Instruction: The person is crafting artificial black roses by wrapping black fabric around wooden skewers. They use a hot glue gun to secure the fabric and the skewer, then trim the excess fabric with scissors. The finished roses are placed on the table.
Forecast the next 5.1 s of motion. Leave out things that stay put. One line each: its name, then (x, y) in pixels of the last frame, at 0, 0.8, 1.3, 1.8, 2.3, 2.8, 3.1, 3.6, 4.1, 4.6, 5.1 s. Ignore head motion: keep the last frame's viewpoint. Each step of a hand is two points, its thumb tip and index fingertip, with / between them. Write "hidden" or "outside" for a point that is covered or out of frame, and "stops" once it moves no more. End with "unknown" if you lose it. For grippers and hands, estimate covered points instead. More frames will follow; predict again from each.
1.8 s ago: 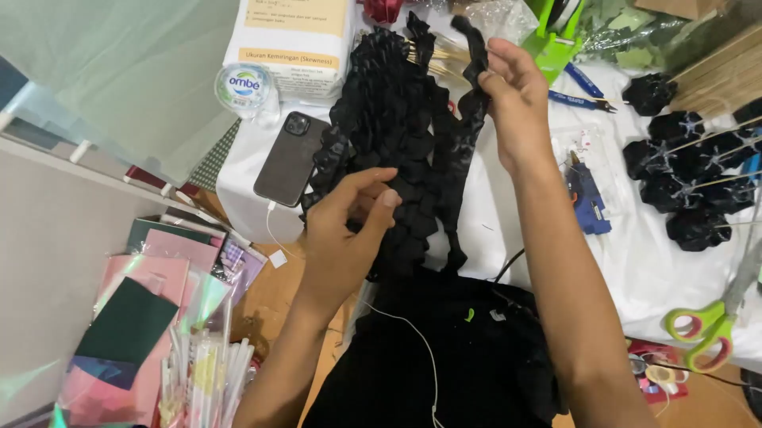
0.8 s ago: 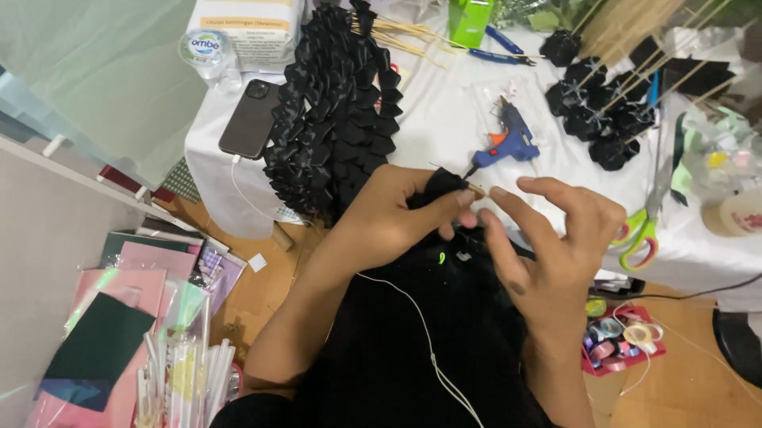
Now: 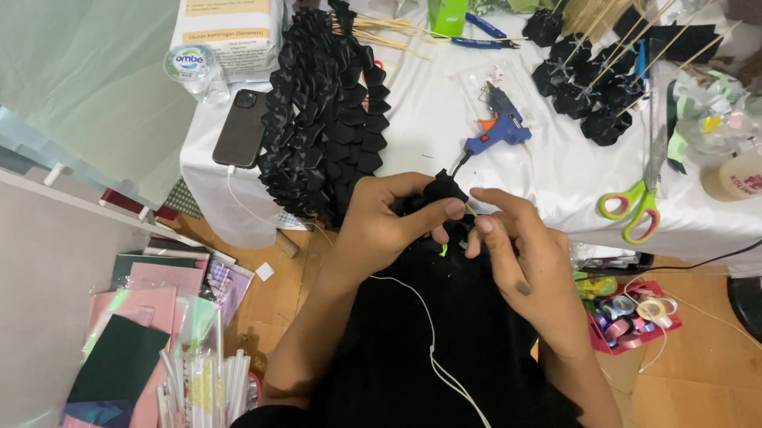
black fabric petal strip rose on a wooden skewer: (443, 193) (493, 157) (503, 135) (565, 208) (565, 209) (536, 201) (527, 175) (543, 181) (545, 183) (538, 178) (526, 190)
left hand: (461, 207)/(459, 200) (490, 165)/(474, 158) (490, 209)/(507, 201) (454, 230)/(460, 265) (476, 240)/(476, 240) (454, 198)/(452, 208) (446, 178)/(446, 182) (457, 196)/(461, 196) (451, 189)/(452, 195) (446, 180)/(446, 184) (436, 187)/(437, 192)
right hand: (488, 217)/(473, 190) (509, 177)/(509, 158) (534, 146)/(530, 122) (564, 237)/(553, 251) (548, 214)/(530, 193) (505, 210)/(498, 207) (514, 206)/(499, 184) (519, 190)/(512, 174) (600, 169)/(510, 169) (574, 168)/(502, 177) (549, 169)/(492, 179)

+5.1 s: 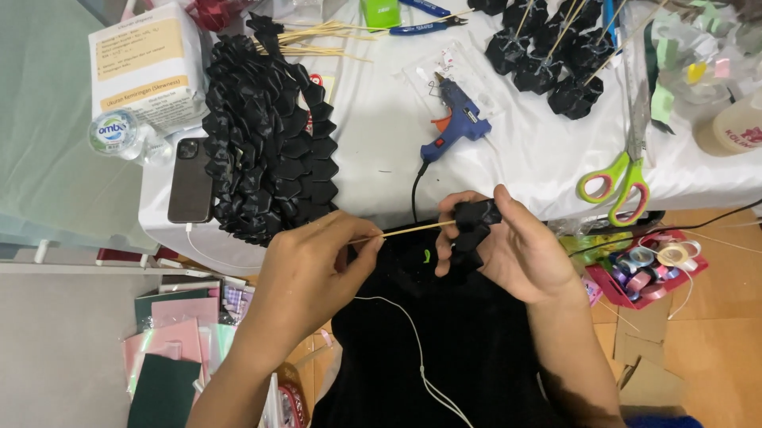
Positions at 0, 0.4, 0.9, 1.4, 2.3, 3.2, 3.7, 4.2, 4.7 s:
black fabric petal strip rose on a wooden skewer: (475, 220) (474, 211) (470, 206) (456, 179) (464, 198) (474, 213) (477, 214) (475, 201) (477, 210)
left hand: (374, 238)/(376, 244) (374, 230)/(379, 234) (369, 225)/(371, 225) (352, 210)/(355, 216) (369, 225)/(369, 227) (375, 230)/(378, 230) (377, 227)/(381, 235) (374, 222)/(378, 226) (377, 223)/(379, 223)
right hand: (499, 188)/(442, 207) (501, 182)/(437, 202) (504, 177)/(437, 195) (493, 180)/(421, 205) (487, 182)/(436, 176) (486, 189)/(445, 209) (488, 186)/(447, 212) (496, 170)/(435, 195) (485, 177)/(450, 210)

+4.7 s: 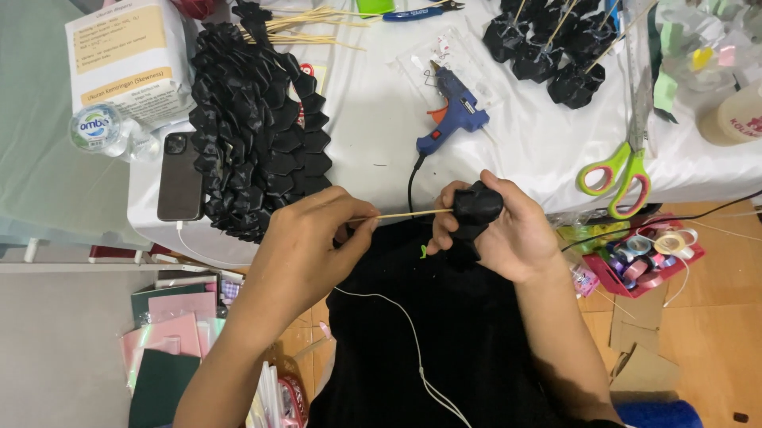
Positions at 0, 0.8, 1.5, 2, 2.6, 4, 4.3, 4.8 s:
black fabric petal strip rose on a wooden skewer: (476, 207) (469, 185) (473, 205) (469, 189) (471, 188) (484, 169) (488, 168) (496, 212)
left hand: (373, 222)/(375, 222) (358, 210)/(362, 216) (371, 219)/(371, 216) (371, 211)/(374, 212) (370, 213)/(377, 213) (358, 198)/(360, 212) (366, 202)/(366, 209) (384, 217)/(381, 222)
right hand: (484, 173)/(448, 207) (506, 160)/(429, 197) (488, 159)/(442, 206) (493, 155)/(433, 178) (478, 171)/(448, 170) (464, 212)/(457, 184) (478, 209)/(452, 186) (541, 221)/(455, 201)

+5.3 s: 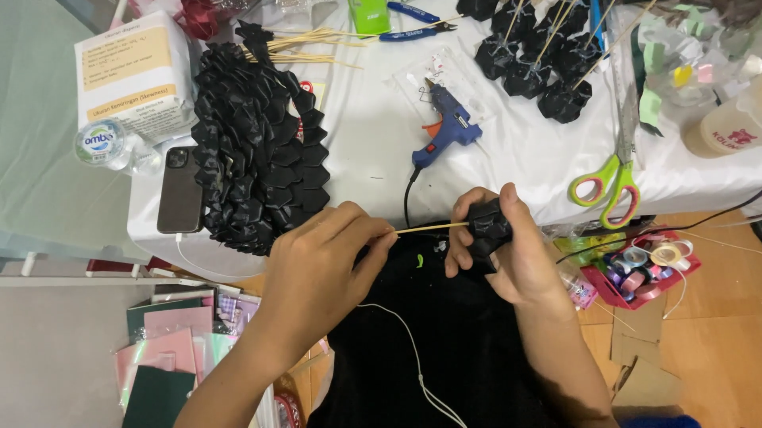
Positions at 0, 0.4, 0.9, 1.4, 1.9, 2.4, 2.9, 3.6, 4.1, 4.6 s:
black fabric petal strip rose on a wooden skewer: (489, 224) (489, 230) (475, 204) (475, 200) (468, 206) (467, 194) (446, 160) (450, 168) (459, 186) (463, 194)
left hand: (389, 233)/(385, 237) (393, 239)/(386, 246) (369, 218)/(369, 224) (375, 221)/(373, 222) (373, 214)/(373, 218) (374, 210)/(372, 209) (359, 199)/(360, 198) (359, 207)/(360, 202) (369, 220)/(368, 218) (375, 226)/(375, 225)
right hand: (507, 186)/(460, 219) (510, 194)/(471, 239) (504, 176)/(431, 192) (496, 170)/(437, 200) (491, 175)/(429, 196) (485, 174)/(435, 179) (478, 185)/(441, 170) (466, 203)/(466, 198) (480, 201)/(485, 194) (478, 198)/(496, 182)

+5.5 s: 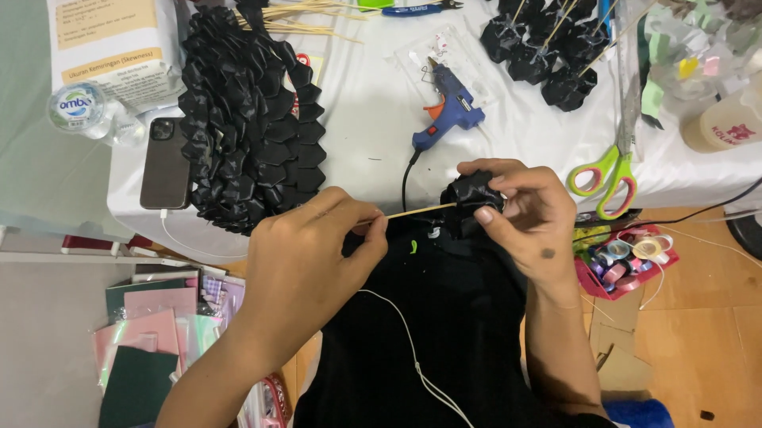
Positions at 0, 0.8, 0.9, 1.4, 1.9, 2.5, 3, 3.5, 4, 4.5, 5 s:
black fabric petal strip rose on a wooden skewer: (473, 197) (621, 161) (629, 160) (600, 147) (557, 158) (551, 161) (549, 164) (548, 166) (559, 164) (632, 166) (565, 158)
blue hot glue gun: (454, 105) (454, 105) (454, 105) (365, 52) (459, 169) (471, 173) (461, 177) (462, 175) (376, 202) (447, 86) (458, 101)
left hand: (373, 217)/(376, 224) (443, 159)/(443, 147) (462, 144)/(443, 97) (358, 72)/(374, 64) (429, 191)/(421, 162) (447, 190)/(441, 167) (441, 194)/(434, 174) (441, 193)/(435, 173) (390, 207)/(367, 193) (442, 118)/(443, 79) (536, 174)/(531, 162)
right hand: (479, 206)/(495, 188) (633, 163)/(653, 127) (640, 160)/(665, 128) (607, 148)/(644, 132) (555, 163)/(572, 135) (548, 166)/(563, 136) (547, 168)/(563, 139) (546, 169)/(561, 143) (558, 162)/(578, 135) (646, 170)/(695, 141) (564, 169)/(584, 150)

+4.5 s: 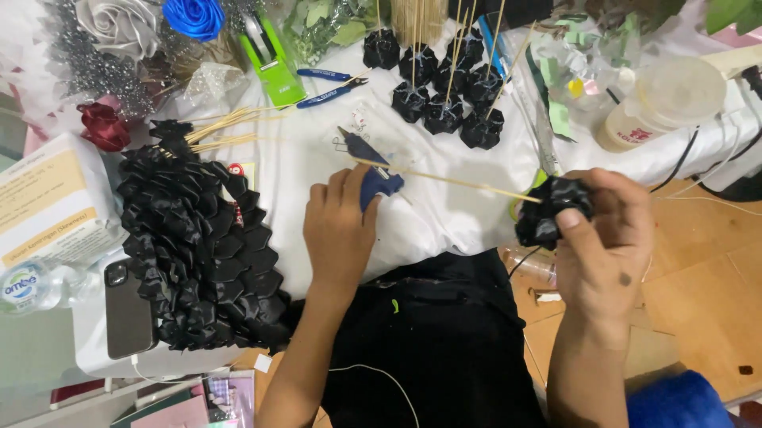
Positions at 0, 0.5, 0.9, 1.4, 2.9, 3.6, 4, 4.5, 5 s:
black fabric petal strip rose on a wooden skewer: (552, 210) (481, 237) (456, 246) (440, 255) (420, 258) (421, 260) (423, 264) (422, 270) (421, 271)
blue hot glue gun: (370, 170) (385, 180) stops
left hand: (376, 197)/(365, 166) (455, 266)/(448, 255) (449, 262)/(439, 250) (435, 266)/(426, 252) (415, 267)/(413, 256) (421, 270)/(415, 260) (423, 275)/(417, 262) (422, 284)/(417, 270) (417, 283)/(414, 271)
right hand: (565, 213)/(597, 177) (487, 238)/(498, 220) (463, 254)/(475, 241) (443, 266)/(447, 245) (427, 262)/(428, 256) (430, 270)/(431, 258) (433, 274)/(434, 263) (434, 282)/(436, 276) (432, 283)/(436, 275)

